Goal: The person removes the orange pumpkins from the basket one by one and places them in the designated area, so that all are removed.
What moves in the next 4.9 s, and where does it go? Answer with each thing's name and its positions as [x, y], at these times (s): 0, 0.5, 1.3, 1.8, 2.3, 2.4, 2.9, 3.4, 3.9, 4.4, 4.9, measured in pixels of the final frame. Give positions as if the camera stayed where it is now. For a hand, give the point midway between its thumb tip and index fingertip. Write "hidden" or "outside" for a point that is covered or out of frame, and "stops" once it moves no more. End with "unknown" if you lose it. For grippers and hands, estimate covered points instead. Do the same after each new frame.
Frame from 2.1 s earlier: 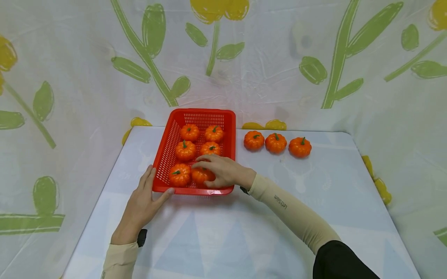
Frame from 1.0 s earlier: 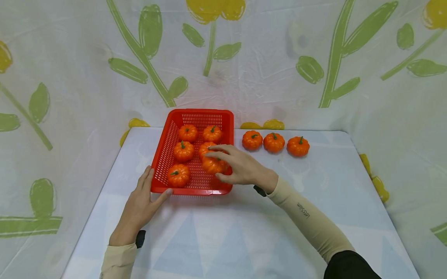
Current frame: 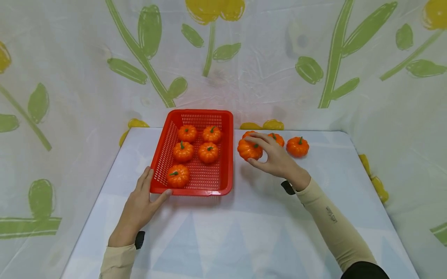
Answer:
small orange pumpkin: [250, 149] [274, 144] [312, 138] [322, 143] [321, 148] stops
right hand: [246, 150] [270, 145] [309, 138] [319, 140] [320, 145] [319, 145] [318, 145] [316, 143] [318, 142] [319, 142] [324, 138]

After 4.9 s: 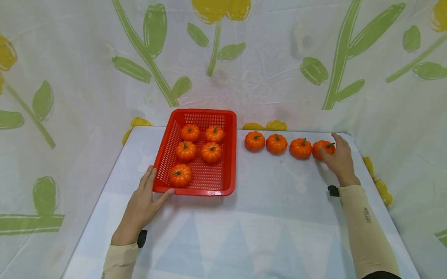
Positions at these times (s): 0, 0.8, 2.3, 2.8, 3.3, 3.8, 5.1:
right hand: [328, 139] [314, 128] [236, 144] [215, 142] [204, 143] [201, 147] [203, 158]

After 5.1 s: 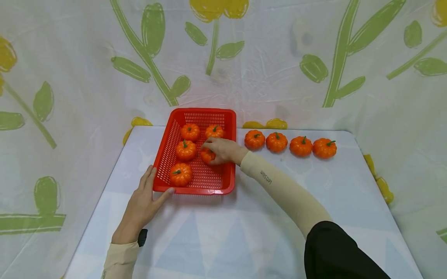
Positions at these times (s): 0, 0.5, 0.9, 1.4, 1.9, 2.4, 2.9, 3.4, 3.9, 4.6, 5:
small orange pumpkin: [210, 154] [209, 155] [207, 153] [207, 149] [208, 145] [224, 141] [243, 140] [252, 149] [253, 156] stops
right hand: [203, 157] [202, 157] [200, 155] [200, 149] [203, 144] [217, 139] [238, 140] [246, 149] [247, 158] stops

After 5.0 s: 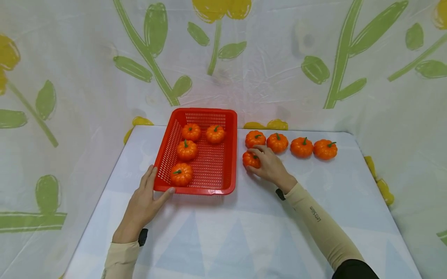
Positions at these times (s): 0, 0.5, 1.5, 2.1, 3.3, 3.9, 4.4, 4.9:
right hand: [247, 160] [247, 160] [239, 146] [227, 137] [207, 130] [206, 137] stops

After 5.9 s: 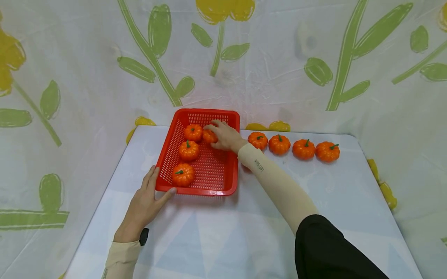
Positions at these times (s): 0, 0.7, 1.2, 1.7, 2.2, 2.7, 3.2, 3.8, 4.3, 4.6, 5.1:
small orange pumpkin: [212, 136] [210, 132] [221, 131] [237, 136] [257, 142] [277, 147] [281, 157] [279, 162] stops
right hand: [205, 136] [203, 133] [214, 133] [231, 137] [252, 145] [272, 149] [277, 159] [274, 164] stops

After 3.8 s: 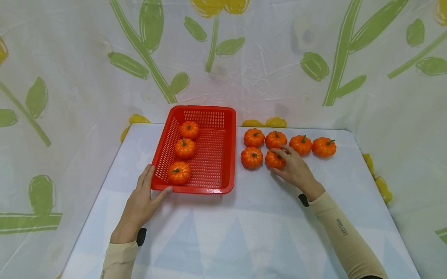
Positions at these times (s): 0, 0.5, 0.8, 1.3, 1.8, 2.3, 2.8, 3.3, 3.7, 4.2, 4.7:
right hand: [271, 161] [270, 162] [269, 162] [269, 161] [269, 156] [253, 154] [231, 154] [206, 151] [187, 148] [172, 155] [168, 165]

